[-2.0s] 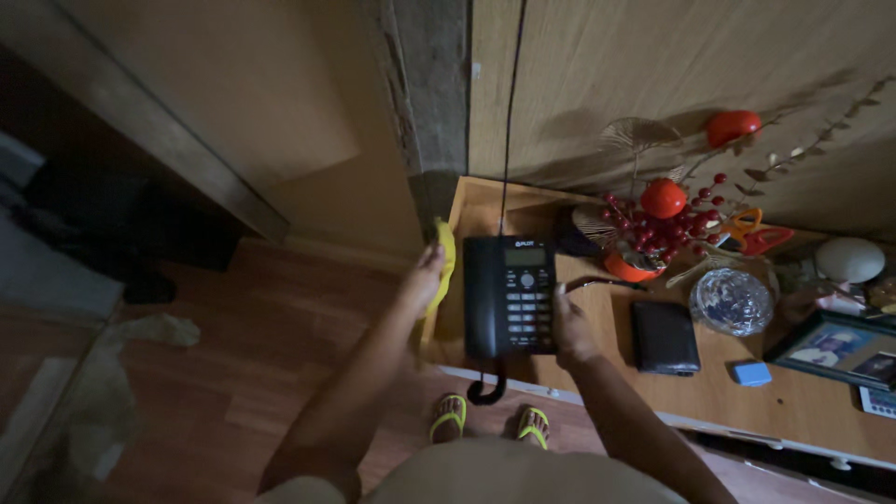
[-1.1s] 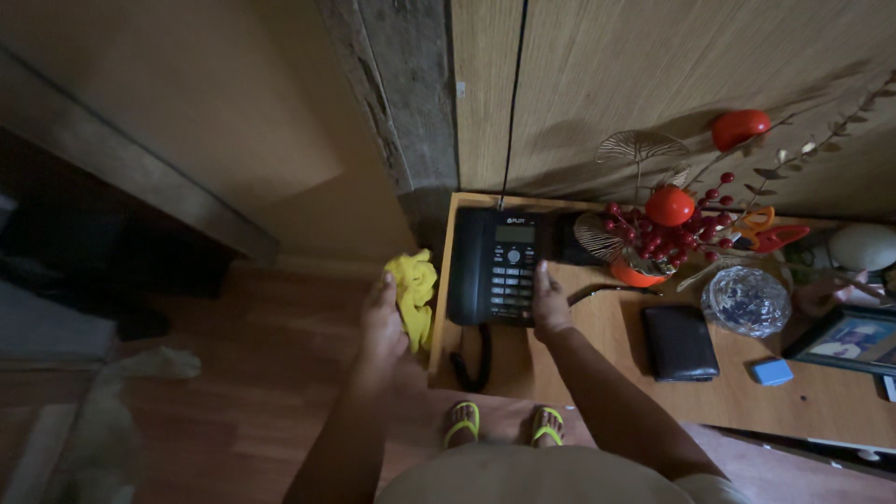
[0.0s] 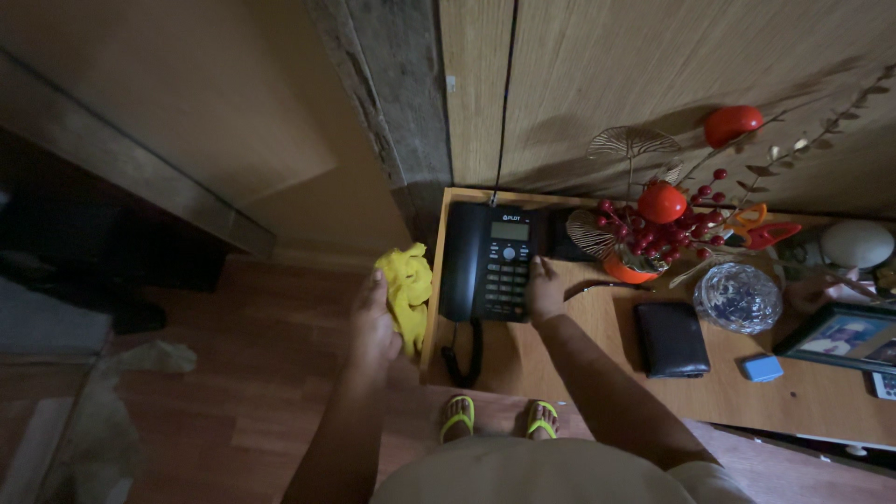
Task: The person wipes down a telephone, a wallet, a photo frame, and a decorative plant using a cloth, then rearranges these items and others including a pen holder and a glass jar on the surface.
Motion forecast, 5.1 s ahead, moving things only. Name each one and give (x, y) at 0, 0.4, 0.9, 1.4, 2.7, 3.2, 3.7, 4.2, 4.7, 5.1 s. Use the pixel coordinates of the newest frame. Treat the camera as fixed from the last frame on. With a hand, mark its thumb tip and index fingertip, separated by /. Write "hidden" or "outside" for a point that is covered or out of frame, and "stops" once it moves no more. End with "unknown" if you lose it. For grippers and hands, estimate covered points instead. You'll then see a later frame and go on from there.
yellow cloth: (407, 291) (429, 299) (533, 345) (580, 298) (565, 342) (494, 354) (491, 376) (497, 366) (488, 367) (529, 345)
thin dark pen-like stick: (609, 284) (609, 284) (617, 303) (683, 341) (749, 417) (689, 408) (602, 409) (625, 376) stops
small black case: (571, 234) (571, 234) (571, 234) (571, 234) (571, 234) (571, 234) (571, 234) (571, 234) (568, 245) (592, 311)
left hand: (378, 271)/(397, 264) (396, 278)/(422, 267) (517, 315)/(532, 304) (602, 339)/(586, 297) (556, 395)/(554, 360) (511, 402)/(503, 374) (475, 400)/(462, 381) (486, 373)/(482, 361) (472, 379)/(470, 363) (522, 335)/(523, 326)
right hand: (538, 257)/(532, 255) (539, 279)/(540, 268) (578, 338)/(572, 319) (650, 375)/(650, 362) (645, 395)/(641, 381) (596, 395)/(589, 371) (542, 390)/(533, 374) (546, 286)/(607, 268) (542, 260)/(601, 259) (570, 326)/(624, 312)

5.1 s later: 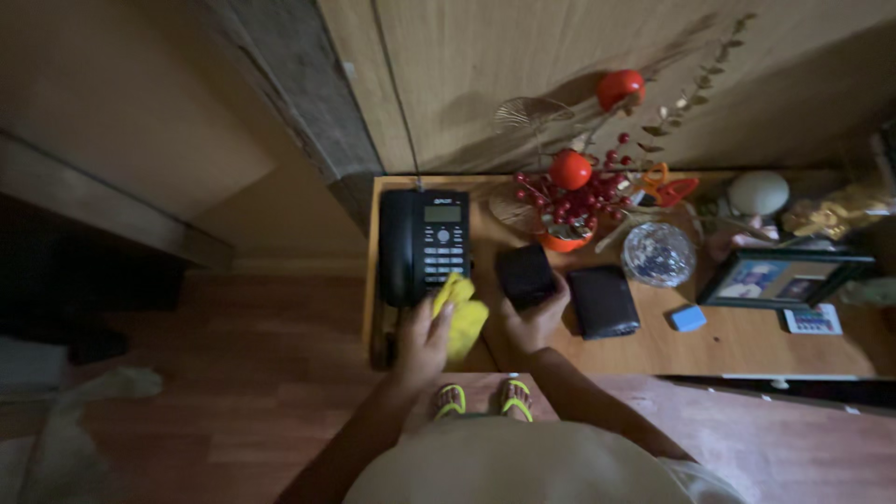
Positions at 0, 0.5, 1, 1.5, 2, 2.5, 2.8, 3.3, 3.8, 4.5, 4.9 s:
yellow cloth: (461, 314) (559, 272) (527, 283) (517, 306) (514, 314) (545, 270) (572, 294) (497, 320) (500, 267) (486, 219) (511, 268)
small black case: (525, 276) (538, 286) (552, 298) (556, 286) (553, 305) (561, 286) (552, 297) (538, 315) (588, 328) (633, 330) (629, 330)
left hand: (452, 305)/(454, 297) (563, 292)/(569, 258) (547, 265)/(542, 254) (504, 256)/(542, 266) (513, 256)/(533, 262) (547, 287)/(536, 248) (566, 324)/(572, 286) (496, 262)/(517, 272) (536, 277)/(502, 247) (524, 240)/(510, 222) (540, 291)/(532, 270)
right hand: (508, 294)/(555, 273) (516, 300)/(562, 282) (517, 323)/(565, 284) (528, 319)/(584, 281) (576, 282)/(566, 278) (589, 275)/(561, 270) (581, 288)/(559, 275) (560, 318)/(568, 301) (612, 330)/(613, 311) (657, 331)/(650, 311) (653, 328)/(643, 308)

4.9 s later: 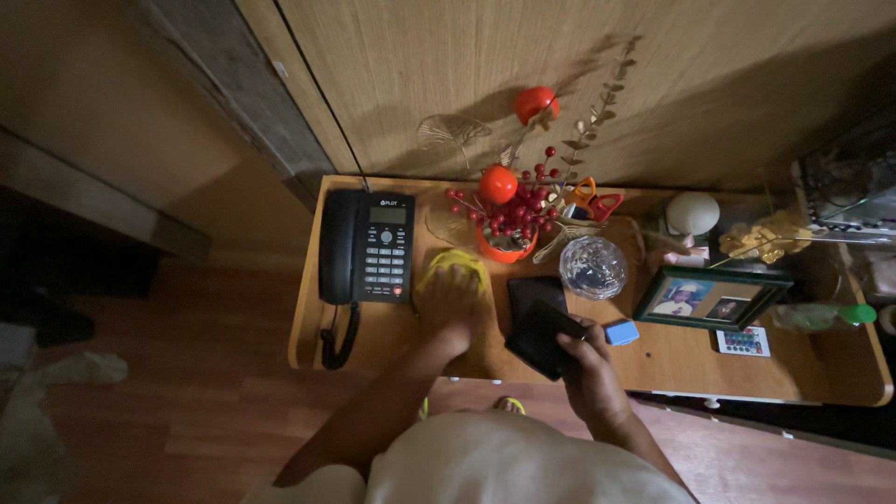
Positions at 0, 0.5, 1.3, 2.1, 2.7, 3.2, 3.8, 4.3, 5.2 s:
yellow cloth: (452, 273) (450, 286) (450, 307) (436, 308) (426, 309) (432, 282) (426, 310) (429, 308) (425, 288)
small black case: (545, 339) (543, 346) (513, 347) (507, 339) (515, 339) (491, 332) (448, 266) (441, 246) (435, 226)
left hand: (479, 298)/(474, 276) (493, 323)/(481, 289) (469, 349)/(474, 316) (366, 374)/(376, 352) (415, 337)/(413, 319) (461, 305)/(458, 283) (444, 356)/(450, 328) (443, 357)/(450, 324) (443, 327)/(447, 297)
right hand: (568, 338)/(564, 318) (565, 344)/(563, 322) (532, 344)/(530, 322) (527, 334)/(524, 309) (538, 334)/(534, 312) (509, 326)/(520, 317) (461, 252)/(464, 256) (457, 232)/(464, 232) (512, 245)/(520, 248)

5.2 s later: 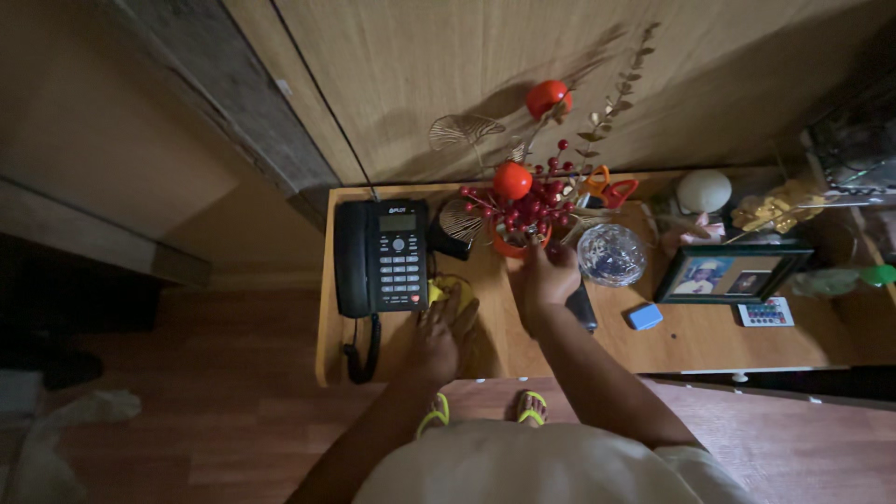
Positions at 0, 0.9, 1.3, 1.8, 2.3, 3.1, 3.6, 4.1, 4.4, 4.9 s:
yellow cloth: (448, 294) (444, 309) (444, 309) (444, 309) (444, 309) (444, 309) (444, 309) (456, 301) (468, 296) (514, 309)
dark leather wallet: (581, 308) (581, 308) (581, 308) (581, 308) (581, 308) (581, 308) (581, 308) (561, 303) (556, 305) (563, 330)
left hand: (474, 331)/(474, 301) (532, 265)/(526, 235) (536, 249)/(530, 234) (565, 281)/(562, 275) (569, 297)/(564, 289) (528, 323)/(521, 313) (505, 333)/(501, 323) (503, 346)/(492, 308) (492, 347)/(497, 308) (533, 343)/(529, 315)
right hand: (535, 242)/(542, 244) (555, 276)/(561, 278) (570, 281)/(575, 281) (578, 281)/(581, 272) (585, 292)/(586, 290) (605, 197)/(603, 198) (599, 197)/(594, 185) (541, 327)/(582, 295) (532, 334)/(592, 298) (525, 343)/(521, 332)

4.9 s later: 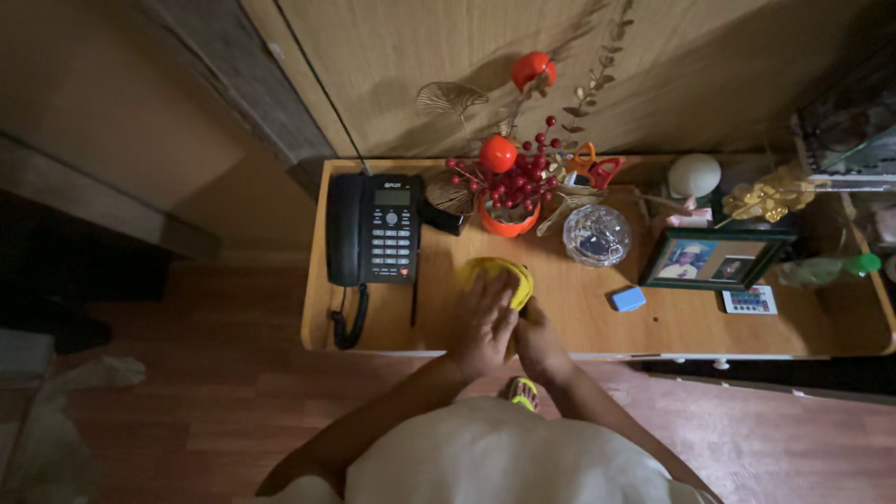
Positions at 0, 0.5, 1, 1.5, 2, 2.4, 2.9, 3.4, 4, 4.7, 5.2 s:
yellow cloth: (497, 280) (453, 263) (453, 310) (384, 344) (380, 345) (381, 345) (386, 344) (386, 341) (440, 301) (469, 325) (485, 277)
dark leather wallet: (543, 302) (549, 330) (525, 317) (453, 292) (448, 277) stops
decorative berry plant in orange pot: (507, 188) (507, 188) (507, 188) (507, 188) (507, 188) (505, 183) (501, 193) (493, 205) (534, 251) (504, 259) (499, 262)
left hand: (508, 311)/(506, 283) (495, 285)/(472, 254) (467, 354)/(473, 326) (397, 385)/(393, 355) (390, 381)/(388, 353) (394, 383)/(392, 352) (408, 381)/(397, 348) (407, 375)/(401, 348) (435, 312)/(435, 293) (509, 309)/(488, 264) (521, 312)/(519, 283)
right hand: (505, 314)/(504, 304) (573, 335)/(565, 319) (548, 311)/(534, 305) (472, 291)/(472, 287) (512, 222)/(516, 230) (501, 208)/(508, 211) (506, 217)/(512, 215) (497, 229)/(508, 224) (540, 271)/(544, 266) (515, 279)/(516, 274) (510, 286)/(517, 273)

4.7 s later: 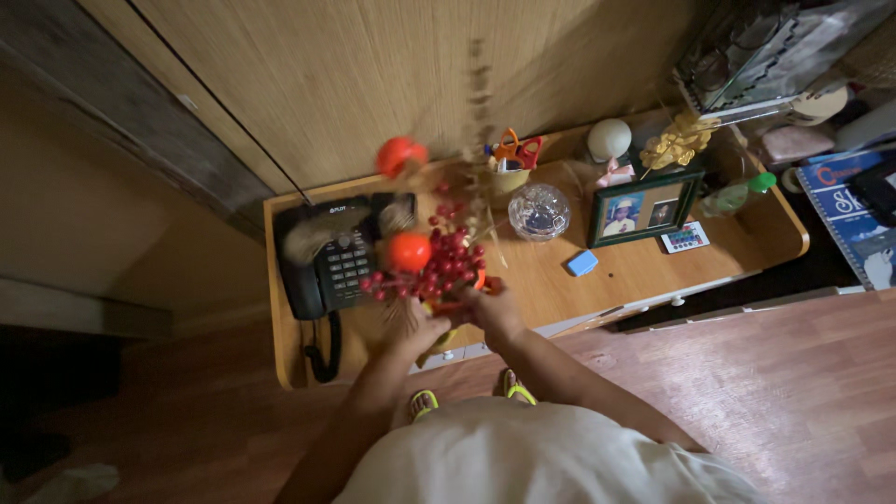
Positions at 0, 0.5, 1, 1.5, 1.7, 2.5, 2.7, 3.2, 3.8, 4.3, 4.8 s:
yellow cloth: (431, 340) (433, 289) (435, 237) (426, 211) (430, 198) (461, 250) (494, 257) (490, 263) (490, 264) (438, 246) (442, 243)
decorative berry plant in orange pot: (440, 270) (433, 276) (556, 279) (620, 242) (622, 235) (618, 223) (643, 233) (640, 251) (638, 243) (630, 238) (630, 238)
left hand: (459, 316)/(429, 278) (470, 316)/(462, 289) (450, 248)/(421, 220) (459, 219)/(434, 197) (464, 211)/(446, 186) (488, 277)/(476, 258) (543, 290)/(541, 264) (525, 294)/(524, 264) (522, 299)/(524, 267) (479, 261)/(463, 234) (476, 258)/(464, 228)
right hand: (460, 286)/(461, 279) (454, 294)/(459, 280) (573, 303)/(558, 280) (621, 282)/(609, 279) (626, 277)/(612, 277) (619, 263)/(606, 268) (640, 274)/(629, 275) (641, 283)/(639, 278) (638, 267)/(632, 277) (497, 293)/(513, 276) (473, 211)/(540, 181)

